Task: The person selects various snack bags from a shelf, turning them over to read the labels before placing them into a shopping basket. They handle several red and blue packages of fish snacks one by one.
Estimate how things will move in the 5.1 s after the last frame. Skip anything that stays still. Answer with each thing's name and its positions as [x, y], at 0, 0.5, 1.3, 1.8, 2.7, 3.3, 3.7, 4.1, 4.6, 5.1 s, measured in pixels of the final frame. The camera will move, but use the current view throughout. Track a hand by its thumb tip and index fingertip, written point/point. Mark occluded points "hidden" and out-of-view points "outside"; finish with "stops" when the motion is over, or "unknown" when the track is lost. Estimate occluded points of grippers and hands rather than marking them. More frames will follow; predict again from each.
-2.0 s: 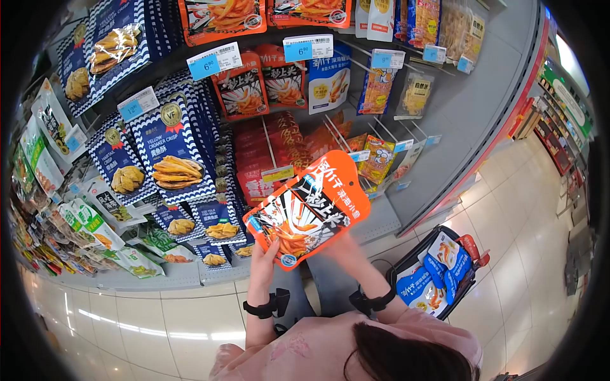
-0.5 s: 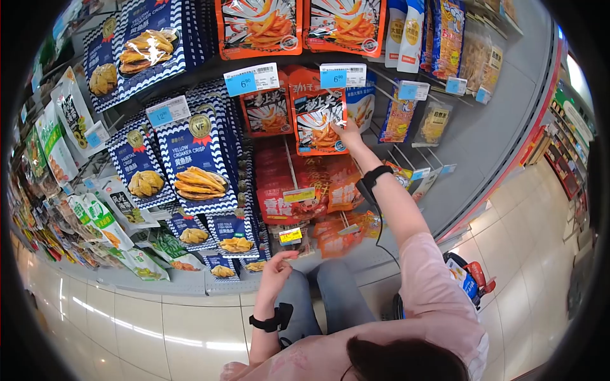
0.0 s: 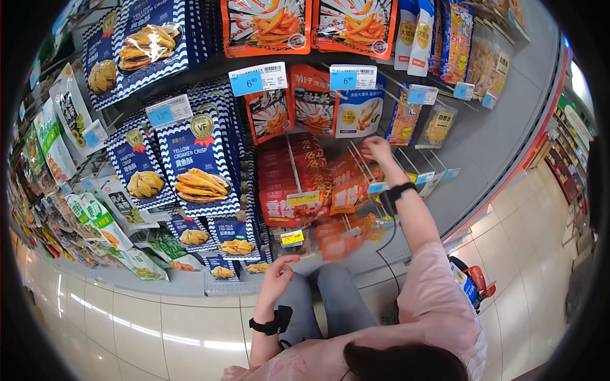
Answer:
blue fish snack bag, purple label: [424, 317] [424, 317] [424, 317] [430, 317] [451, 251] [385, 247] [370, 277] [359, 278] [374, 242] [396, 217]
left hand: [291, 273]/[297, 258] [309, 275]/[316, 263] [339, 280]/[343, 274] [339, 280]/[344, 274] [331, 276]/[337, 270] [342, 285]/[345, 275] [316, 272]/[318, 268] [312, 267]/[311, 267] [288, 259]/[297, 254] [302, 262]/[310, 260]
right hand: [366, 141]/[364, 142] [454, 291]/[452, 290] [426, 325]/[436, 335] [430, 325]/[437, 334] [463, 260]/[463, 258] [411, 256]/[401, 244] [444, 261]/[413, 245] [404, 284]/[390, 260] [397, 264]/[397, 252] [413, 245]/[413, 236]

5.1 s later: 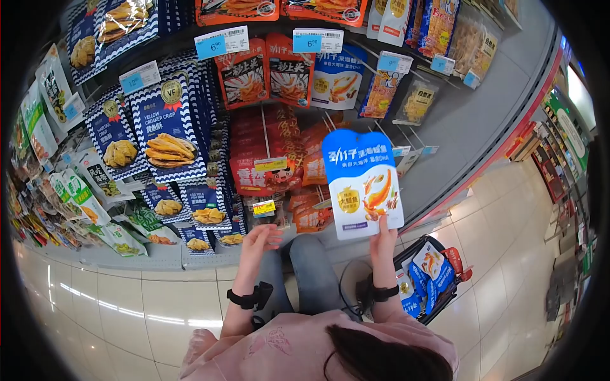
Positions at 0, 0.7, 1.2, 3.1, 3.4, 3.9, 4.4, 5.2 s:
blue fish snack bag, purple label: [362, 184] [377, 117] [349, 81] stops
blue fish snack bag, red label: [409, 293] [409, 293] [409, 293] [409, 293] [409, 282] [434, 231] [359, 215] [301, 211]
left hand: [266, 228]/[275, 227] [271, 234]/[276, 229] [275, 244]/[280, 230] [292, 244]/[299, 239] [290, 244]/[297, 239] [289, 244]/[296, 239] [306, 260]/[307, 237] [285, 241]/[285, 232]
right hand: [383, 217]/[383, 208] [394, 156]/[395, 147] [361, 113]/[356, 115] [399, 301]/[395, 300] [406, 296]/[411, 295] [440, 242]/[439, 245] [391, 217]/[384, 211] [328, 248]/[325, 237]

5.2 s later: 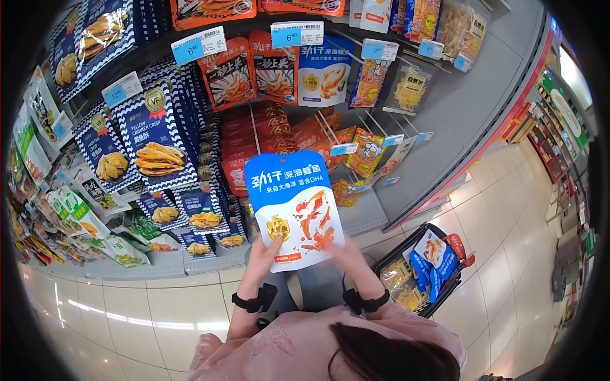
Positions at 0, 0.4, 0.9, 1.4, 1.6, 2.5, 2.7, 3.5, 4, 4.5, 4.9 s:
blue fish snack bag, red label: [294, 210] [350, 131] [359, 111] [340, 87] [325, 78] stops
blue fish snack bag, purple label: [436, 252] [436, 252] [436, 252] [436, 252] [436, 252] [436, 252] [436, 252] [436, 252] [439, 248] [437, 248] [446, 241]
left hand: [281, 240]/[281, 231] [278, 237]/[285, 228] [275, 236]/[282, 229] [275, 235]/[282, 229] [271, 234]/[278, 228] [296, 244]/[302, 240] [318, 260]/[319, 252] [335, 269]/[335, 253] stops
right hand: [325, 245]/[321, 233] [369, 177]/[367, 168] [375, 154]/[373, 148] [367, 116]/[368, 115] [369, 126]/[379, 126] [384, 300]/[385, 302] [377, 289]/[375, 291] [376, 292]/[373, 295] [420, 258]/[415, 259] [421, 259]/[424, 256] [430, 251]/[427, 254]

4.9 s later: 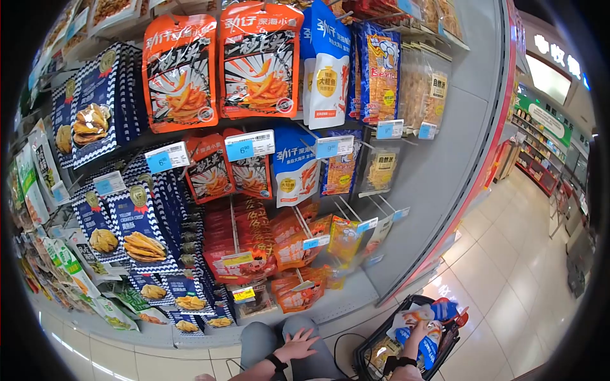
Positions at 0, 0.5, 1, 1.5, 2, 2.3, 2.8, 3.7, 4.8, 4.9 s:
blue fish snack bag, purple label: [429, 312] [289, 315] [242, 306] [269, 293] [275, 288] [314, 230] [318, 218] [320, 206] [300, 175] [300, 175]
left hand: [316, 351]/[318, 338] [286, 326]/[286, 316] [240, 315]/[246, 309] [272, 324]/[272, 313] [278, 325]/[280, 317] [287, 332]/[292, 323] [284, 331]/[290, 323] [285, 331]/[289, 323] [283, 327]/[288, 322] [283, 326]/[289, 321]
right hand: [420, 320]/[416, 324] [329, 325]/[326, 316] [293, 346]/[291, 329] [305, 330]/[301, 319] [310, 318]/[309, 309] [331, 275]/[331, 265] [333, 260]/[331, 252] [334, 245]/[332, 238] [380, 269]/[376, 268] [394, 308]/[396, 307]

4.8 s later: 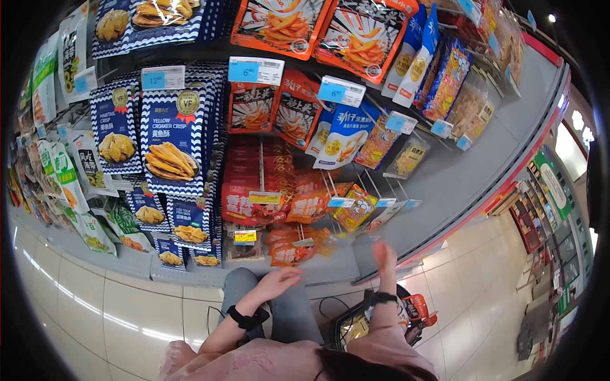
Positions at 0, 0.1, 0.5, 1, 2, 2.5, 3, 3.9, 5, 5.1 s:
blue fish snack bag, purple label: [389, 313] [389, 313] [389, 313] [389, 313] [403, 310] [322, 304] [314, 302] [303, 315] [340, 270] [357, 266]
left hand: [297, 278]/[301, 273] [296, 276]/[301, 273] [294, 292]/[296, 282] [297, 295]/[297, 282] [296, 292]/[296, 281] [316, 286]/[316, 280] [311, 300]/[313, 297] [294, 270]/[296, 272] [312, 267]/[309, 280] [319, 275]/[321, 291]
right hand: [385, 247]/[381, 244] [381, 288]/[382, 288] [351, 342]/[363, 345] [379, 325]/[372, 323] [404, 314]/[402, 318] [353, 289]/[355, 285] [309, 301]/[304, 305] [294, 302]/[296, 300] [339, 283]/[341, 282] [349, 287]/[351, 286]

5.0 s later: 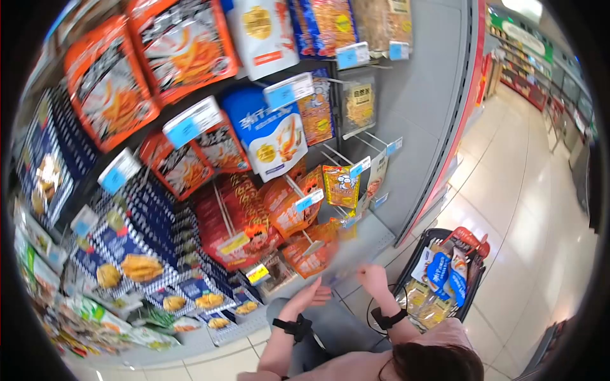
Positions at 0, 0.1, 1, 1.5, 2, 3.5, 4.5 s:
blue fish snack bag, purple label: [348, 267] [347, 268] [264, 274] [293, 244] [310, 160] [275, 136] [275, 136]
left hand: [319, 278]/[328, 287] [323, 287]/[340, 296] [273, 303]/[267, 289] [299, 301]/[288, 283] [295, 300]/[295, 287] [292, 295]/[294, 286] [342, 310]/[339, 296]
right hand: [357, 276]/[359, 275] [356, 287]/[358, 285] [317, 327]/[309, 301] [337, 266]/[337, 247] [338, 193]/[341, 177] [424, 237]/[420, 234] [428, 313]/[438, 315]

